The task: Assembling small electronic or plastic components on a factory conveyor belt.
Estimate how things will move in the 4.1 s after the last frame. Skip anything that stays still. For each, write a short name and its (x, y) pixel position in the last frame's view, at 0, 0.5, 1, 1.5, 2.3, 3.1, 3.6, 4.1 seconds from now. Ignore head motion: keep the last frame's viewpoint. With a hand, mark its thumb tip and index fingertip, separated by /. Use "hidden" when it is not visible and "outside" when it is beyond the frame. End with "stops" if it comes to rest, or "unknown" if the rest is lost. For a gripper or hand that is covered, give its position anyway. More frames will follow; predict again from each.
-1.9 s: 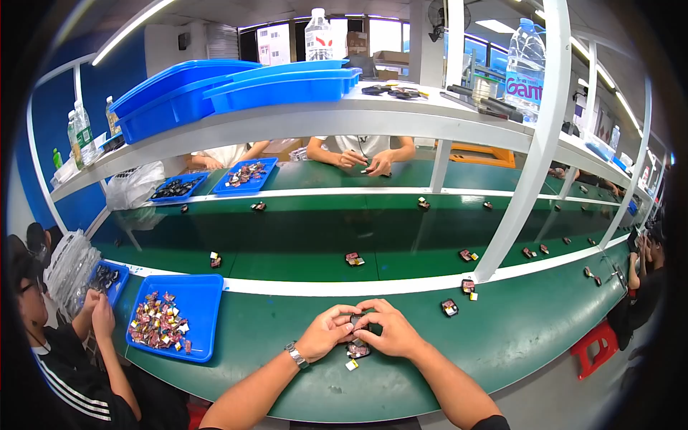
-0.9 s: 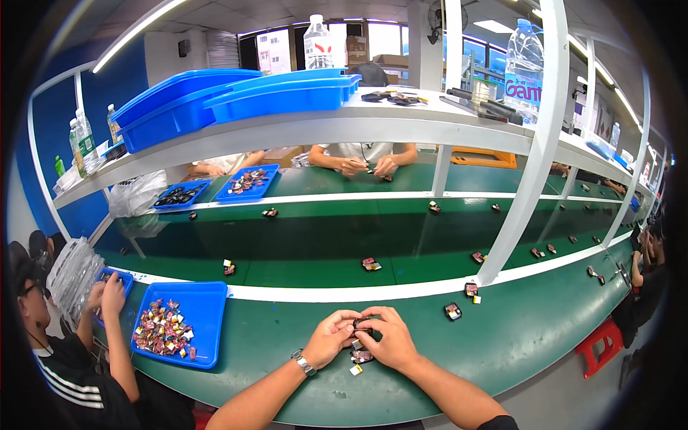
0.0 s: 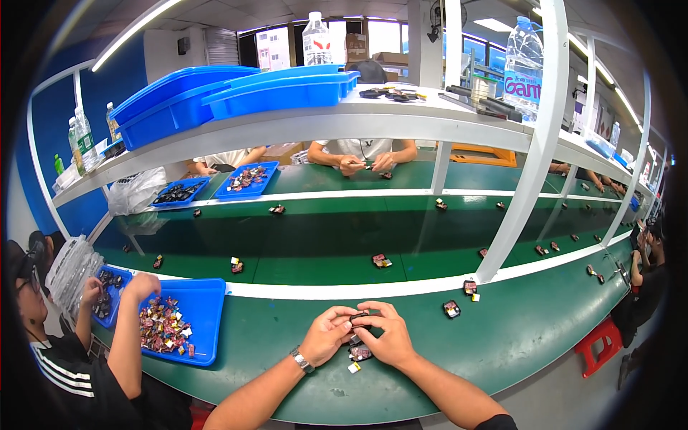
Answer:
black plastic housing with red circuit board: (358, 319) (355, 322) (354, 324) (348, 325) (335, 265) (346, 267) stops
black plastic housing with red circuit board: (237, 267) (237, 267) (237, 267) (237, 267) (237, 267) (269, 271) (310, 295) (295, 322)
left hand: (348, 323)/(353, 313) (347, 322)/(352, 312) (348, 322)/(353, 313) (347, 323)/(352, 314) (327, 257)/(327, 254) (283, 272)/(266, 271) (318, 302)/(315, 288) (338, 315)/(351, 307)
right hand: (358, 330)/(354, 322) (360, 324)/(360, 318) (360, 327)/(359, 320) (357, 327)/(355, 321) (453, 323)/(457, 310) (363, 312)/(364, 299) (363, 309)/(361, 294) (353, 323)/(348, 311)

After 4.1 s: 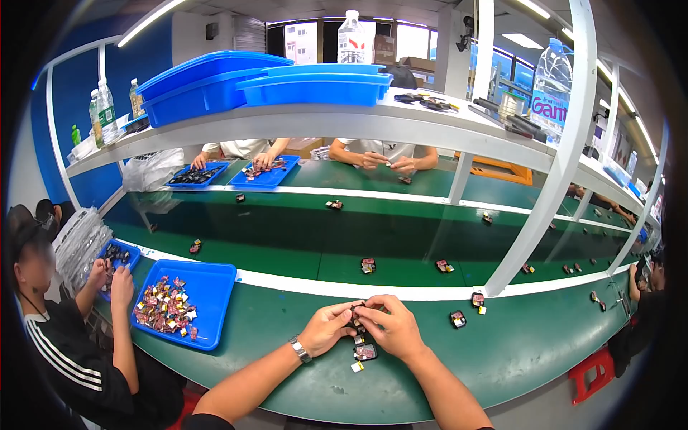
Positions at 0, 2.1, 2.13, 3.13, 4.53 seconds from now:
black plastic housing with red circuit board: (358, 312) (382, 307) (382, 307) (399, 307) (383, 306)
left hand: (349, 312)/(362, 305) (345, 317)/(353, 308) (345, 317)/(352, 308) stops

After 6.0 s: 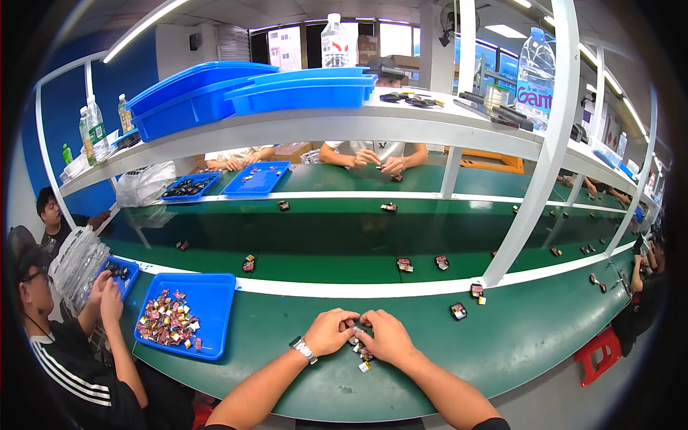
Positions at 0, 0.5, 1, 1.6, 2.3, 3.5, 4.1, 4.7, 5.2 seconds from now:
left hand: (353, 330)/(356, 317) (350, 315)/(353, 312) (353, 318)/(358, 309) (354, 325)/(360, 309) (352, 319)/(359, 309) stops

